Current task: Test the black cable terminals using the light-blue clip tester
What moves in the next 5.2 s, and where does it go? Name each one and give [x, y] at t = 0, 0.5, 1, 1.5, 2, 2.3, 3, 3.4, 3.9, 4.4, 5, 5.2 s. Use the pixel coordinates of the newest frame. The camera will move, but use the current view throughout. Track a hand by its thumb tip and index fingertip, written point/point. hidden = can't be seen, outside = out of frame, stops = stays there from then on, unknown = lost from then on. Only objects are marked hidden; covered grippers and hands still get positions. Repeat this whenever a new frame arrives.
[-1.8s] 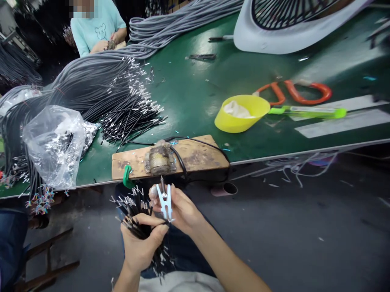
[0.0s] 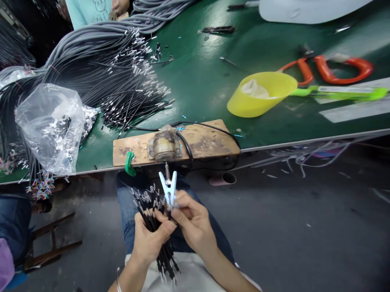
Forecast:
bundle of short black cables: [155, 227] [150, 223] [147, 215] [152, 226] [155, 230] [156, 230] [156, 228] [150, 224] [146, 218] [148, 224] [153, 227] [153, 227]
left hand: [174, 219]/[167, 229] [173, 220]/[173, 221] [166, 210]/[161, 209] [166, 212]/[172, 214] [166, 212]/[166, 221] [164, 214]/[169, 224] [174, 217]/[170, 226] [172, 217]/[171, 219] [168, 211]/[166, 211] [165, 215]/[167, 213] [169, 219]/[163, 218] [162, 214]/[166, 223]
right hand: [171, 206]/[171, 215] [174, 201]/[170, 207] [175, 172]/[156, 178] [173, 209]/[175, 213] [169, 206]/[171, 218] [173, 204]/[168, 212] [176, 209]/[171, 215] [171, 210]/[172, 213] [172, 171]/[157, 176] [183, 189]/[181, 194] [169, 205]/[175, 221] [169, 205]/[169, 217]

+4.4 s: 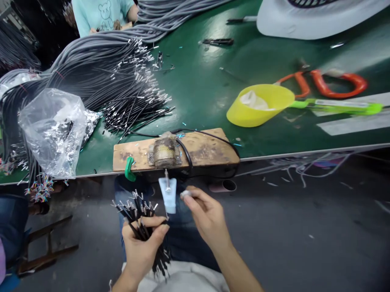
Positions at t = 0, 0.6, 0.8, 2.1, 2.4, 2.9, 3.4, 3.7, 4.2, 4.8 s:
left hand: [164, 223]/[166, 221] [168, 226]/[162, 225] [161, 221]/[165, 231] [166, 222]/[168, 228] [164, 220]/[164, 229] [153, 215]/[155, 227] [170, 229]/[167, 232] [163, 227]/[160, 228] [165, 223]/[159, 221] [159, 218]/[164, 219]
right hand: [183, 197]/[181, 201] [168, 213]/[174, 229] [169, 213]/[168, 225] [169, 214]/[164, 221] [178, 210]/[175, 208] [173, 212]/[172, 214] [171, 214]/[170, 224] [171, 181]/[165, 193] [180, 181]/[163, 183] [161, 226]/[158, 230]

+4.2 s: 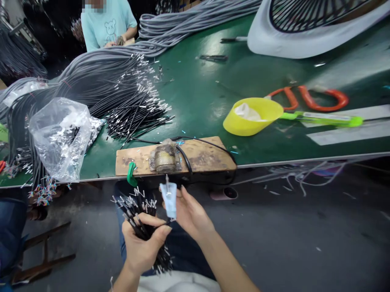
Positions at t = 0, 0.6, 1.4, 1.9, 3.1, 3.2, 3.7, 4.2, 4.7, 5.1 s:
bundle of short black cables: [146, 230] [153, 238] [159, 251] [160, 248] [152, 238] [153, 238] [155, 243] [145, 238] [145, 227] [148, 240]
left hand: [166, 227]/[160, 226] [159, 224]/[165, 224] [160, 232]/[170, 233] [170, 237]/[173, 249] [163, 230]/[166, 242] [162, 230]/[167, 243] [165, 233]/[167, 246] [169, 237]/[167, 237] [166, 221]/[167, 224] [168, 243]/[174, 241]
right hand: [180, 187]/[164, 188] [162, 233]/[159, 236] [159, 242]/[162, 248] [168, 224]/[168, 223] [164, 219]/[160, 225] [166, 219]/[160, 223] [171, 223]/[169, 232] [176, 195]/[169, 204] [176, 178]/[155, 186] [180, 219]/[182, 228]

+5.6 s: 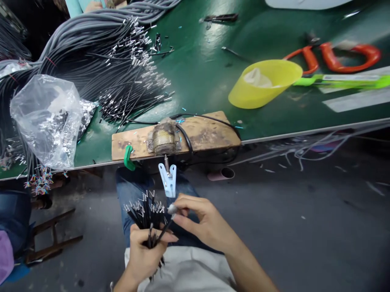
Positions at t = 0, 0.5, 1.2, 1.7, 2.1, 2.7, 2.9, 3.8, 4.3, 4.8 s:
bundle of short black cables: [151, 231] [151, 229] [151, 226] [156, 220] [158, 221] [143, 216] [143, 213] [154, 223] stops
left hand: [167, 235]/[180, 243] [168, 233]/[178, 236] [165, 219]/[167, 220] [165, 208]/[170, 220] [173, 213]/[169, 223] [167, 218]/[165, 216] [160, 207]/[157, 204] [170, 221]/[176, 225] [167, 210]/[165, 226] [161, 210]/[166, 220]
right hand: [172, 211]/[174, 219] [174, 213]/[173, 218] [168, 208]/[172, 220] [176, 202]/[168, 208] [179, 203]/[175, 209] [177, 170]/[159, 176] [173, 165]/[158, 171] [161, 209]/[158, 216] [165, 201]/[174, 215] [170, 201]/[162, 207]

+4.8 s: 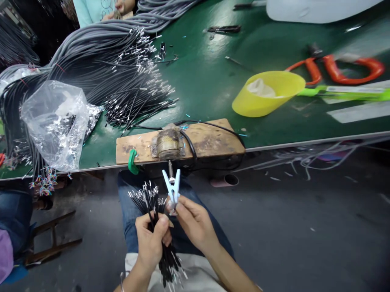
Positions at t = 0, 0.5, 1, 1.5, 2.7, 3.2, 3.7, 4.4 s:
bundle of short black cables: [157, 225] [159, 226] [149, 220] [149, 213] [159, 227] [160, 227] [150, 221] [147, 211]
left hand: [165, 215]/[168, 226] [171, 216]/[171, 226] [172, 219]/[172, 220] [170, 207]/[171, 209] [166, 211]/[171, 226] [178, 223]/[173, 232] [176, 219]/[174, 222] [171, 207]/[171, 209]
right hand: [174, 206]/[166, 212] [178, 211]/[171, 217] [175, 193]/[169, 198] [178, 168]/[162, 176] [177, 200]/[169, 206] [177, 204]/[173, 209] [180, 213]/[171, 216] [176, 166]/[158, 178]

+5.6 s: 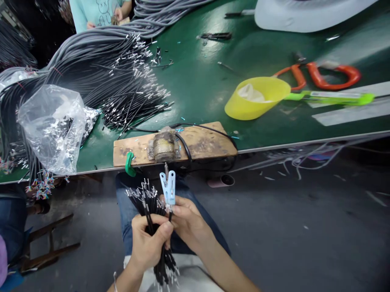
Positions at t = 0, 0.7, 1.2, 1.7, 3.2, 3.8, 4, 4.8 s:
bundle of short black cables: [154, 229] [151, 228] [142, 222] [145, 217] [154, 229] [141, 220] [138, 216] [153, 226]
left hand: [169, 220]/[174, 230] [169, 219]/[171, 223] [166, 217]/[166, 219] [166, 210]/[166, 214] [175, 224]/[172, 232] [167, 222]/[166, 222] [163, 214]/[163, 214] [167, 223]/[179, 231]
right hand: [168, 204]/[163, 208] [175, 211]/[170, 215] [175, 176]/[162, 185] [178, 169]/[161, 178] [172, 205]/[168, 210] [175, 183]/[173, 194] [168, 171]/[161, 185] [171, 216]/[173, 219]

